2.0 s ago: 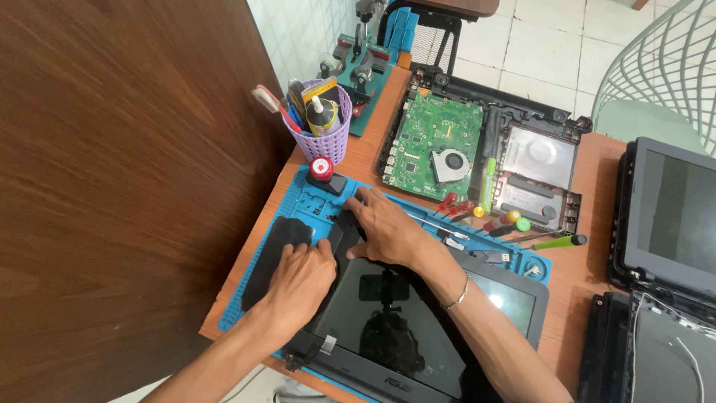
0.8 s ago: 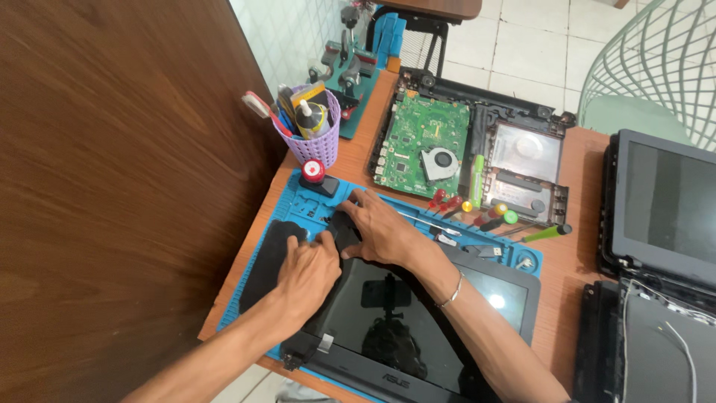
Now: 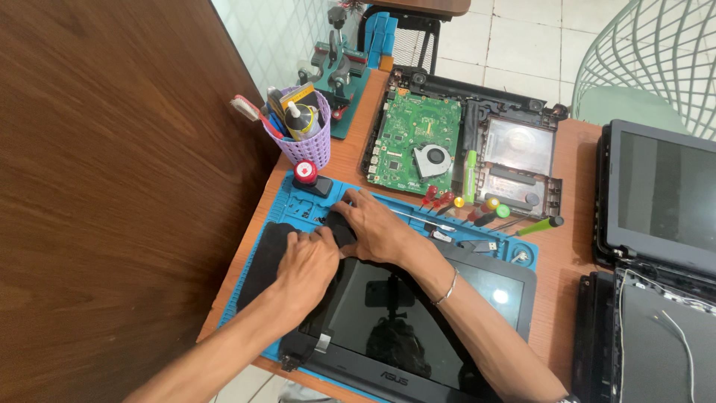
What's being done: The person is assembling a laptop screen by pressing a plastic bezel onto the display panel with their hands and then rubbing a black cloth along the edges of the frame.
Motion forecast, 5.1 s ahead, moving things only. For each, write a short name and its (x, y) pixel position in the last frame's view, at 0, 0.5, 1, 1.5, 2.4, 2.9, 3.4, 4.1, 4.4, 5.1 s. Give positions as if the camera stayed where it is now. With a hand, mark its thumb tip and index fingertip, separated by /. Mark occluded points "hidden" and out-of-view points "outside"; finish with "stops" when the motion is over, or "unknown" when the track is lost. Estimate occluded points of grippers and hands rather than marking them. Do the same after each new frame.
left hand: (331, 255)/(322, 237) (330, 256)/(321, 231) (320, 269)/(307, 232) (328, 268)/(320, 245) (333, 247)/(322, 238) (328, 245)/(324, 237) (329, 239)/(323, 230) (340, 238)/(328, 227) (333, 238)/(328, 231) (321, 269)/(312, 264)
right hand: (344, 257)/(335, 206) (345, 258)/(335, 207) (343, 260)/(333, 207) (343, 260)/(335, 208) (346, 263)/(335, 207) (347, 261)/(334, 206) (349, 251)/(337, 208) (354, 232)/(343, 210) stops

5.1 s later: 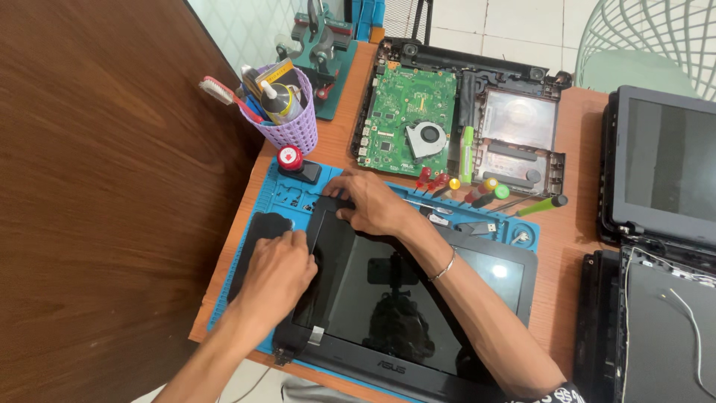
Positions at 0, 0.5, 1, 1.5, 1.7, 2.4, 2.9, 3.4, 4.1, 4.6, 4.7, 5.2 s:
left hand: (310, 258)/(300, 253) (303, 260)/(303, 249) (316, 257)/(300, 251) (324, 239)/(302, 233) (319, 235)/(301, 230) (323, 231)/(303, 227) (326, 229)/(307, 225) (325, 227)/(306, 224) (318, 227)/(310, 225) (327, 229)/(313, 220) stops
right hand: (341, 217)/(329, 194) (341, 217)/(329, 193) (328, 233)/(319, 199) (327, 234)/(317, 200) (329, 231)/(318, 196) (333, 220)/(327, 195) (334, 220)/(329, 196) (336, 219)/(329, 196) (344, 223)/(346, 203) (345, 221)/(347, 202) (345, 221)/(347, 203) (349, 224)/(353, 201)

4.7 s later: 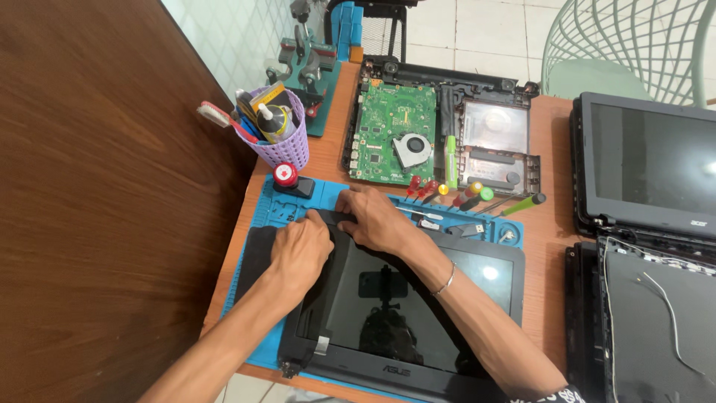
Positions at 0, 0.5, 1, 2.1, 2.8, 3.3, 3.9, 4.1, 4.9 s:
left hand: (327, 239)/(311, 231) (324, 236)/(309, 231) (321, 235)/(305, 224) (322, 233)/(306, 215) (327, 222)/(336, 211) (335, 227)/(330, 217) (337, 226)/(333, 216) (338, 227)/(334, 218) (289, 271)/(245, 254)
right hand: (343, 228)/(343, 210) (347, 231)/(349, 209) (348, 228)/(349, 212) (367, 231)/(370, 213) (378, 238)/(380, 226) (381, 236)/(384, 228) (389, 230)/(393, 228) (409, 232)/(409, 229) (411, 242)/(407, 224)

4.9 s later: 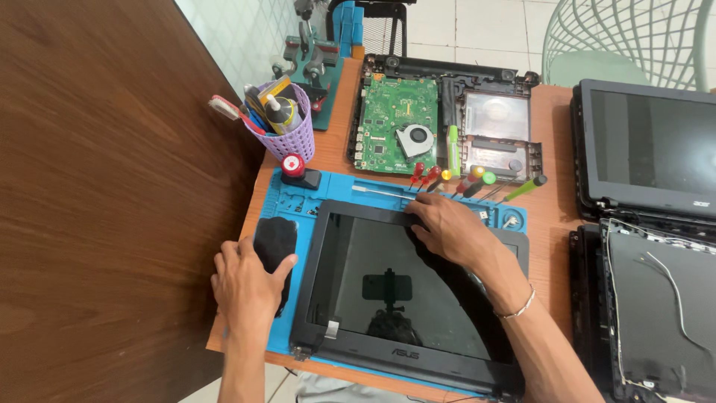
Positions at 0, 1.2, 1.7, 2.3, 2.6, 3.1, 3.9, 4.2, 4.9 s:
thin black sheet: (274, 255) (410, 255) (433, 234) (427, 201) (445, 206) (456, 209) (391, 234) (377, 228) (386, 204)
left hand: (295, 260)/(251, 244) (355, 246)/(352, 230) (352, 245)/(349, 231) (351, 240)/(350, 226) (355, 241)/(352, 227) (357, 241)/(355, 227) (336, 232)/(326, 235) (339, 229)/(327, 238) (342, 219)/(330, 230)

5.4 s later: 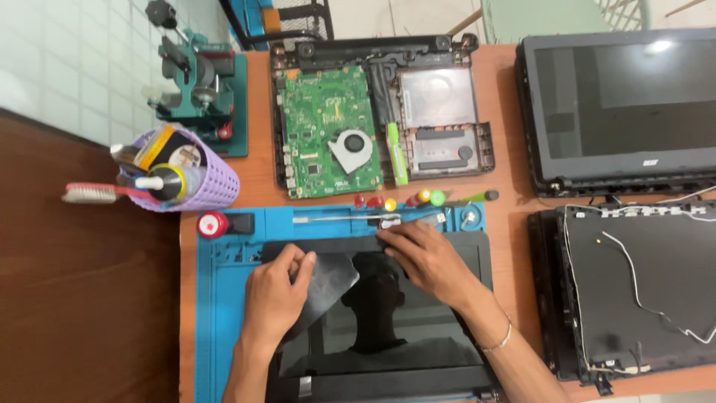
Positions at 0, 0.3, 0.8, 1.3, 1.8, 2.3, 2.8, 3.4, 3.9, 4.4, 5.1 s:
thin black sheet: (317, 293) (317, 288) (319, 288) (316, 274) (304, 287) (306, 279) (291, 285) (299, 285) (305, 296) (288, 308) (225, 330)
left hand: (313, 255)/(302, 265) (311, 257)/(300, 266) (314, 250)/(302, 259) (307, 237)/(295, 248) (285, 247)/(278, 258) (284, 253)/(278, 264) (268, 255)/(263, 268) (279, 258)/(271, 267) (284, 260)/(283, 270) (271, 276)/(267, 282) outside/(271, 365)
right hand: (389, 255)/(380, 232) (393, 253)/(384, 228) (394, 259)/(385, 231) (391, 234)/(378, 209) (377, 239)/(369, 216) (322, 247)/(319, 231) (326, 251)/(332, 235) (319, 253)/(317, 234) (340, 253)/(334, 233) (346, 298)/(333, 270) outside/(321, 378)

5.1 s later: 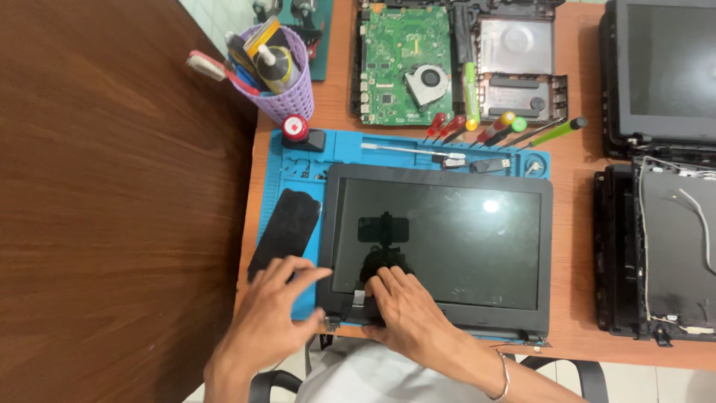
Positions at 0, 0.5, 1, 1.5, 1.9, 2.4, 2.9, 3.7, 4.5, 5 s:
left hand: (319, 310)/(328, 272) (332, 338)/(343, 291) (322, 331)/(337, 295) (331, 329)/(336, 296) (333, 332)/(338, 294) (345, 341)/(338, 297) (345, 340)/(341, 294) (347, 338)/(342, 290) (335, 245)/(316, 230) (333, 244)/(319, 242)
right hand: (365, 333)/(372, 296) (367, 339)/(371, 296) (352, 337)/(370, 299) (351, 333)/(366, 295) (351, 334)/(365, 302) (357, 331)/(366, 306) (356, 333)/(366, 305) (356, 334)/(366, 289) (372, 309)/(372, 301) (369, 267)/(361, 244)

